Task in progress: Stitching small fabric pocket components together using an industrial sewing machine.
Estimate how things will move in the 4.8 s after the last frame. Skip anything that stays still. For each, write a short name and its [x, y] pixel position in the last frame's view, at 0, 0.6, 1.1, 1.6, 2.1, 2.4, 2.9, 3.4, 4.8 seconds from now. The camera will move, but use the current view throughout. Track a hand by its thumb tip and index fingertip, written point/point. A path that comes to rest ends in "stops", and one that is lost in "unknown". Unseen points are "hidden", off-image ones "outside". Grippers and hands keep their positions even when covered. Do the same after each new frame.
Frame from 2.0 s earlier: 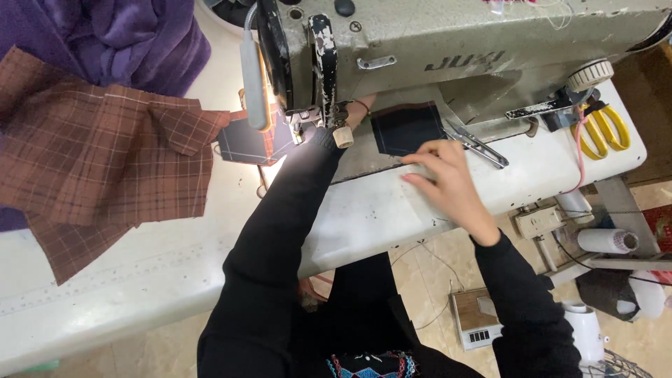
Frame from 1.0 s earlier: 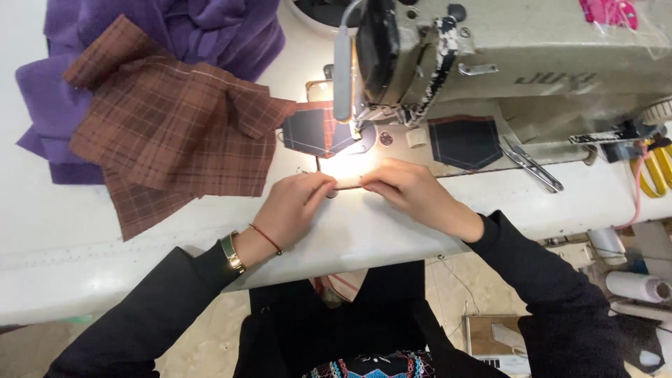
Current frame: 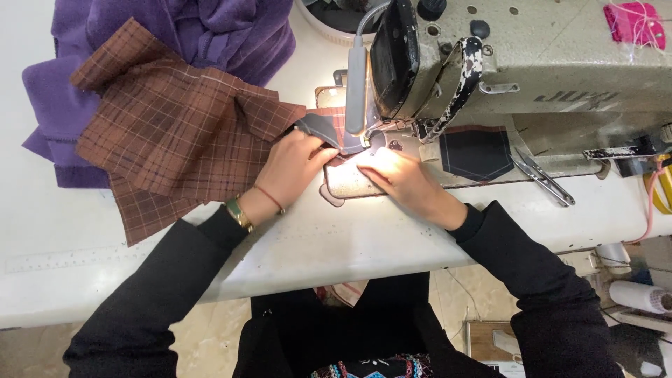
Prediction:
dark pocket piece with plaid stripe: [332, 132] [342, 127] [340, 117] [338, 130] [336, 136] [336, 136] [336, 132] [336, 132] [335, 127]
left hand: [333, 151]/[318, 158] [338, 127]/[329, 126] [331, 98]/[344, 94] [332, 124]/[323, 117] [324, 96]/[328, 104] [330, 94]/[331, 101] stops
right hand: [363, 169]/[366, 168] [386, 155]/[380, 151] [383, 139]/[379, 142] [377, 135]/[382, 144] [383, 140]/[383, 138] [383, 148]/[388, 139] [384, 144]/[388, 134] [385, 142]/[389, 137] unknown

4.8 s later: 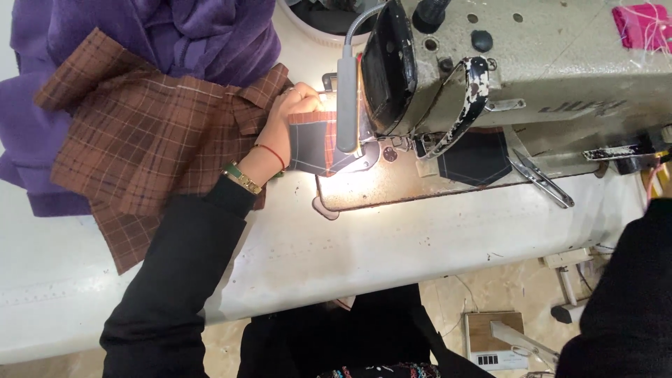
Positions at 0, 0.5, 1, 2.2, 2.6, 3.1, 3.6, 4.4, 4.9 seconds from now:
dark pocket piece with plaid stripe: [327, 143] [325, 142] [325, 142] [313, 148] [313, 148] [313, 148] [313, 148] [325, 153] [345, 184]
left hand: [323, 105]/[318, 114] [315, 103]/[318, 110] [318, 101]/[318, 111] [355, 192]/[340, 195] [358, 177]/[349, 187] [359, 178]/[356, 181] [354, 186]/[350, 189] [326, 157]/[326, 144] [360, 232]/[338, 211]

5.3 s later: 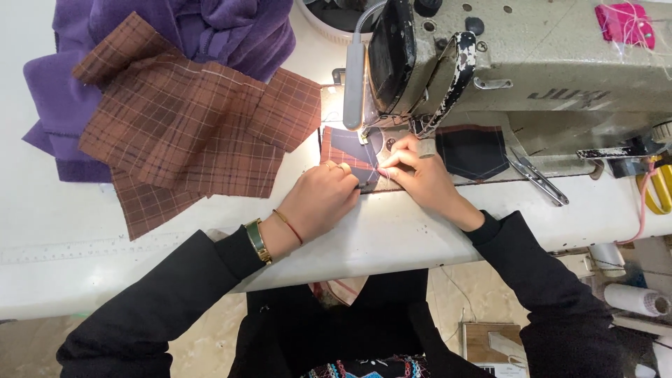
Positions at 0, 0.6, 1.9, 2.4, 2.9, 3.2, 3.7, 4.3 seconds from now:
dark pocket piece with plaid stripe: [350, 155] [349, 157] [356, 155] [360, 145] [359, 143] [366, 145] [369, 166] [346, 157]
left hand: [358, 191]/[345, 194] [346, 186]/[345, 191] [320, 129]/[323, 133] [337, 155]/[342, 162] [344, 154]/[348, 147] [351, 160]/[355, 150] [363, 205]/[354, 164] [354, 188]/[354, 151]
right hand: [383, 173]/[384, 171] [386, 170]/[385, 169] [375, 170]/[375, 169] [373, 174]/[374, 171] [361, 172]/[364, 170] [357, 173]/[362, 171] [388, 204]/[390, 197] [382, 172]/[379, 153]

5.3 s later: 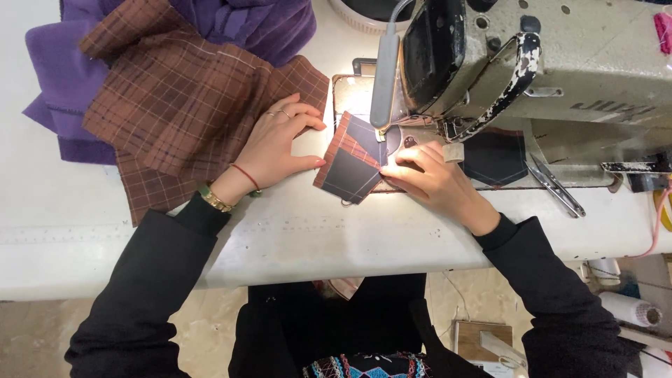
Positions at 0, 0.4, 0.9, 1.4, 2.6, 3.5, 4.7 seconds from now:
left hand: [324, 164]/[322, 130] [323, 165]/[323, 133] [347, 210]/[338, 189] [348, 224]/[334, 201] [371, 190]/[382, 168] [360, 187]/[374, 163] [363, 209]/[371, 184]
right hand: [386, 179]/[383, 172] [384, 180]/[379, 177] [383, 172]/[381, 169] [387, 176]/[381, 177] [399, 162]/[395, 152] [400, 167]/[397, 157] [400, 170]/[387, 165]

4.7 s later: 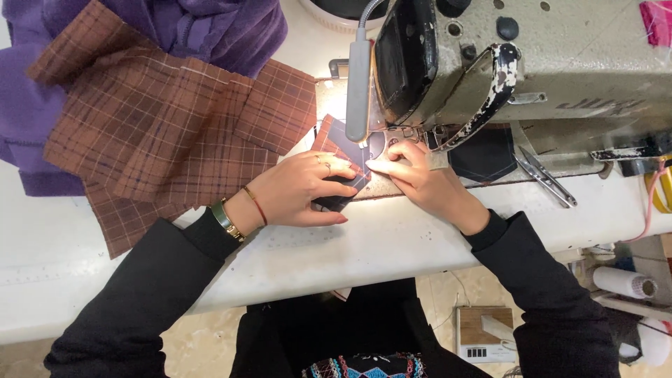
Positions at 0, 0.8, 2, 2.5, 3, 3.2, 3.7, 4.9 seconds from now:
dark pocket piece with plaid stripe: [341, 160] [340, 155] [355, 186] stops
white thread spool: hidden hidden [422, 195] [411, 189] [408, 187] [406, 188] [416, 199] [390, 179]
metal thread snips: [547, 180] [547, 180] [547, 180] [547, 180] [547, 180] [547, 180] [547, 180] [446, 207]
left hand: [348, 221]/[355, 194] [349, 218]/[359, 188] [436, 228]/[424, 172] [409, 164]/[436, 183] [406, 162]/[437, 170] [411, 171]/[433, 176] [415, 221]/[421, 191] [360, 183]/[390, 169]
right hand: [386, 174]/[372, 170] [387, 174]/[374, 163] [442, 185]/[442, 177] [459, 211]/[456, 201] [428, 222]/[431, 220] [476, 202]/[476, 199] [573, 177]/[570, 179] [444, 219]/[451, 198]

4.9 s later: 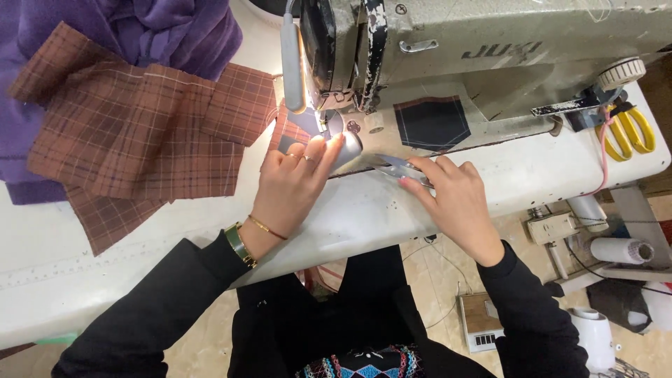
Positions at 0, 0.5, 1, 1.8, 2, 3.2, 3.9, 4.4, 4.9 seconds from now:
dark pocket piece with plaid stripe: [301, 133] [301, 133] [301, 133] [301, 133] [301, 133] [282, 129] [289, 138] [286, 137] [281, 136]
white thread spool: [344, 147] [325, 149] [336, 168] [413, 88] [403, 94] hidden hidden hidden hidden
metal thread snips: [403, 170] [386, 163] [369, 150] [513, 153] stops
left hand: [319, 155]/[342, 137] [290, 155]/[321, 140] [298, 171]/[330, 157] [424, 89]/[412, 75] [409, 113]/[388, 94] [311, 169]/[307, 165] [287, 139]/[291, 131] [274, 134]/[284, 132] [289, 148]/[286, 120]
right hand: [402, 181]/[408, 162] [379, 177]/[394, 155] [374, 158]/[384, 148] [412, 162]/[416, 149] [408, 153]/[413, 155] [338, 166]/[334, 164] [336, 165]/[338, 163] [359, 168]/[356, 171] [354, 171]/[367, 170]

